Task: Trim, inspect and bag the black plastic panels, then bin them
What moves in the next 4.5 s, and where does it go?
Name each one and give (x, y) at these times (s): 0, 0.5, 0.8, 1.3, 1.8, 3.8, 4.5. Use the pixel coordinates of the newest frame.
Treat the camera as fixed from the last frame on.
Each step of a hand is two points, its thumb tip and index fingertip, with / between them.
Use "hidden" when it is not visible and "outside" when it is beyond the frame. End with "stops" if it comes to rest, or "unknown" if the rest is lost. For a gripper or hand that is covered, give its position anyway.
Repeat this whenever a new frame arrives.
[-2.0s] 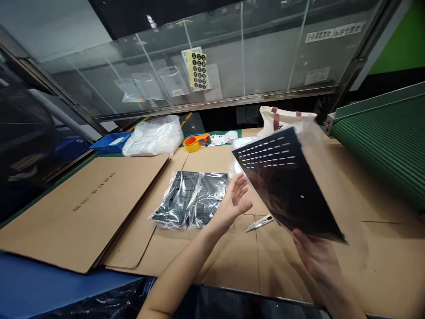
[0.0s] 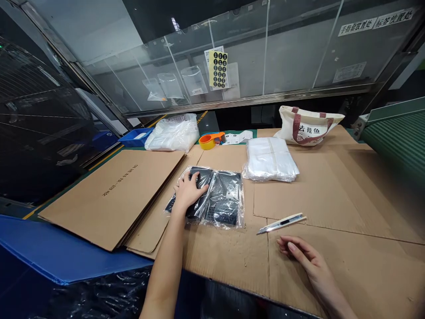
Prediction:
black slotted plastic panel: hidden hidden hidden hidden hidden outside (289, 192)
left hand: (207, 184)/(198, 173) (207, 183)/(197, 174) (207, 183)/(197, 174) (282, 224)/(282, 200) (281, 231)/(288, 215) (290, 228)/(291, 211) (263, 194)/(265, 197)
right hand: (289, 244)/(280, 240) (288, 243)/(280, 239) (288, 243)/(280, 240) (300, 242)/(292, 238) outside (381, 183)/(386, 182) (330, 187)/(315, 189)

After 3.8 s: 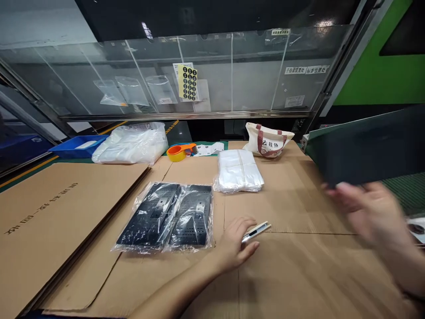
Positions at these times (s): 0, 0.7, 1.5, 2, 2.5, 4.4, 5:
black slotted plastic panel: (369, 149) (256, 204) (257, 206) (259, 205) (253, 207) (257, 206) (256, 198)
left hand: (257, 241)/(258, 223) (232, 209)/(235, 212) (223, 203)/(228, 199) (223, 205)/(225, 195) (224, 205)/(222, 196) (239, 225)/(219, 195) (235, 219)/(221, 196)
right hand: (319, 193)/(322, 191) (288, 197)/(278, 198) (289, 198)/(277, 199) (296, 199)/(276, 199) (282, 205)/(271, 204) (280, 203)/(283, 192) (282, 199)/(276, 202)

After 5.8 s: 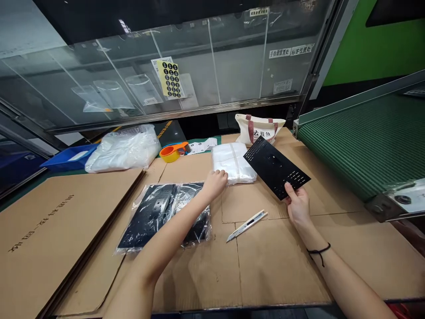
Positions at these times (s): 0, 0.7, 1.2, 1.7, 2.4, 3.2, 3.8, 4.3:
black slotted plastic panel: (276, 167) (259, 179) (252, 183) (258, 178) (273, 230) (250, 230) (267, 208) (248, 216)
clear plastic bag: hidden hidden hidden (224, 165) (226, 188) (233, 205) (266, 208) (248, 216)
left hand: (225, 179)/(226, 181) (227, 173)/(225, 173) (228, 166)/(226, 167) (219, 169)/(220, 169) (238, 195)/(240, 198) (259, 223)/(261, 205) (273, 256)/(279, 235) (254, 275)/(259, 281)
right hand: (286, 182)/(286, 178) (274, 192)/(270, 189) (266, 198)/(265, 202) (272, 192)/(268, 189) (294, 256)/(288, 249) (258, 260)/(259, 250) (270, 253)/(273, 258) unknown

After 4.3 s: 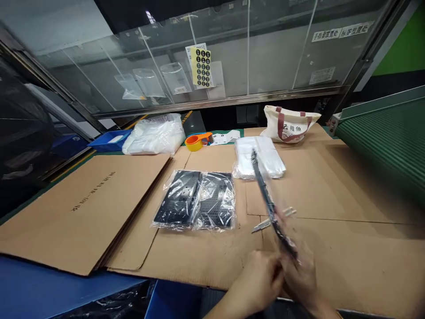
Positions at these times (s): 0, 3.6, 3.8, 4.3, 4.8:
black slotted plastic panel: (272, 209) (214, 197) stops
clear plastic bag: (272, 209) (215, 197) stops
black slotted plastic panel: hidden outside outside (257, 209) (244, 218)
silver utility knife: (274, 220) (274, 220) (274, 220) (274, 220) (282, 186)
left hand: (281, 265)/(286, 272) (314, 253)/(316, 253) (315, 249)/(316, 237) (251, 181)/(252, 182) (245, 184)/(250, 189)

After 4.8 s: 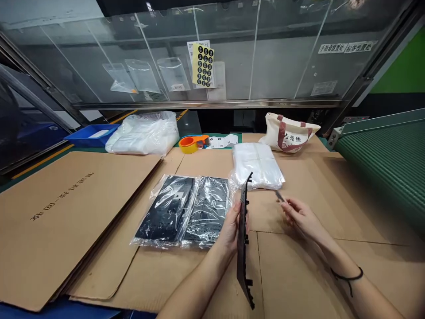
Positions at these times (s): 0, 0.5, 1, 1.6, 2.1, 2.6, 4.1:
black slotted plastic panel: (244, 239) (265, 253) (267, 254) (263, 251) (265, 252) (265, 253) (264, 228)
silver utility knife: (284, 202) (299, 212) (299, 211) (293, 217) (302, 212) (303, 209) (294, 210)
left hand: (245, 199)/(250, 204) (267, 213)/(269, 219) (271, 216)/(268, 225) (268, 215)/(267, 223) (272, 217)/(269, 225) (271, 217)/(270, 226) (251, 206)/(247, 198)
right hand: (279, 205)/(276, 207) (295, 211)/(283, 210) (295, 210)/(285, 212) (291, 217)/(282, 221) (295, 212)/(286, 215) (296, 211)/(288, 215) (286, 209)/(282, 214)

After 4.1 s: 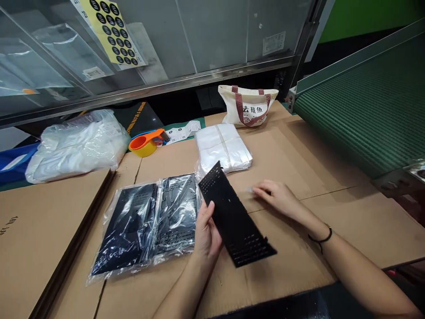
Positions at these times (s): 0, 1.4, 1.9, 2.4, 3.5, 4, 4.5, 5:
black slotted plastic panel: (234, 217) (250, 180) (245, 181) (241, 195) (246, 190) (247, 190) (244, 190) (244, 187)
silver utility knife: (258, 191) (249, 220) stops
left hand: (216, 200)/(213, 191) (232, 214)/(205, 188) (216, 206)/(204, 190) unknown
right hand: (254, 190)/(253, 195) (289, 162)/(269, 167) (290, 172)/(265, 172) (265, 182)/(263, 170) (268, 175)/(269, 158) (268, 174)/(266, 162) (267, 178)/(269, 160) (266, 183)/(279, 158)

